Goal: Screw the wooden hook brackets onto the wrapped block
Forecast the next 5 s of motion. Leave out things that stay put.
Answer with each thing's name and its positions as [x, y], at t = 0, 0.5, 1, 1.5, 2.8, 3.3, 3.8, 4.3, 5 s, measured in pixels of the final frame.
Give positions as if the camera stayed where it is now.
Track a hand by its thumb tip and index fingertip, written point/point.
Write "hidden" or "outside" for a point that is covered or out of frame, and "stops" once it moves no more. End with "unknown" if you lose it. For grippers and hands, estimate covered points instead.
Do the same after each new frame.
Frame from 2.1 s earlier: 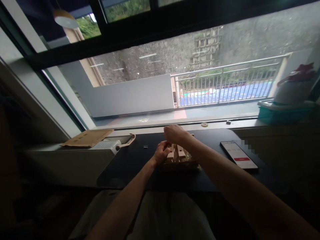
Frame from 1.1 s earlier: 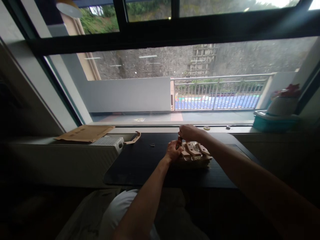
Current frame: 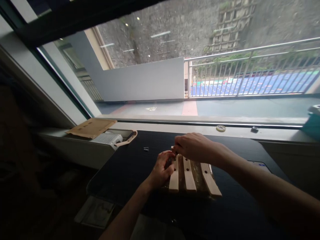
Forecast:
right hand: [175, 148]/[180, 152] [173, 146]/[175, 148] [178, 148]/[178, 150] [175, 147]/[177, 150] [170, 141]/[174, 143] [169, 139]/[173, 141] [171, 140]/[173, 143] [170, 149]/[171, 149] [172, 146]/[175, 149]

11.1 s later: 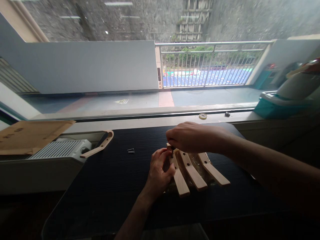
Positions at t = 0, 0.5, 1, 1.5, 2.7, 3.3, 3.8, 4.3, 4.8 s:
right hand: [172, 143]/[176, 147] [172, 144]/[176, 145] [168, 144]/[175, 146] [169, 144]/[173, 146] [169, 146]/[170, 143] [169, 136]/[174, 136] [165, 138]/[171, 140] [164, 146]/[173, 150] [168, 142]/[173, 143]

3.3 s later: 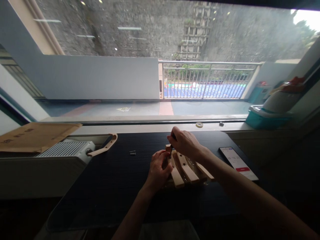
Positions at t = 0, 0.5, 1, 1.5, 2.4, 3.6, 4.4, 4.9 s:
black-handled screwdriver: [172, 143] [170, 146] [171, 144] [171, 143] [170, 146] [176, 144] [179, 154] [180, 155]
right hand: [169, 137]/[173, 137] [166, 138]/[171, 141] [165, 144]/[172, 147] [168, 141]/[172, 142] [170, 141]/[171, 143] [176, 147]/[178, 149] [181, 151]/[187, 159] [180, 152]/[188, 160]

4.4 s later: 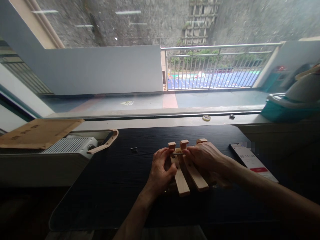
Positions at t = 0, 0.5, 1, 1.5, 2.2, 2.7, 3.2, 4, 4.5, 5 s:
black-handled screwdriver: [183, 153] [184, 154] [184, 151] [176, 149] [172, 152] [171, 145] [170, 146] [171, 151] hidden hidden
right hand: [185, 151]/[192, 158] [183, 151]/[194, 159] [188, 150]/[193, 153] [176, 149]/[183, 151] [171, 148]/[177, 149] [176, 143]/[175, 147] [170, 145]/[175, 147] [171, 144]/[173, 147] [170, 141]/[172, 143] [168, 138]/[173, 140]

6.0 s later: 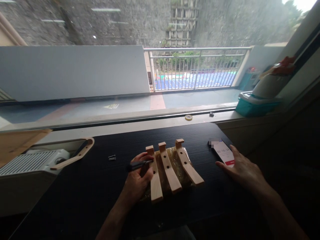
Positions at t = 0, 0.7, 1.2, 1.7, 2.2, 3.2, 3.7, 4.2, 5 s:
black-handled screwdriver: [138, 165] [135, 182] [134, 181] [134, 182] [134, 182] hidden hidden [143, 156] [143, 156]
smartphone with timer screen: [223, 153] [215, 152] [217, 152] [216, 153] [218, 153] [226, 176] stops
right hand: [221, 160]/[232, 146] [214, 162]/[225, 145] [209, 162]/[227, 148] [206, 164]/[225, 150] [211, 163]/[228, 149] [158, 186]/[153, 172] [139, 179]/[139, 179] [143, 151]/[148, 155] [143, 151]/[149, 155]

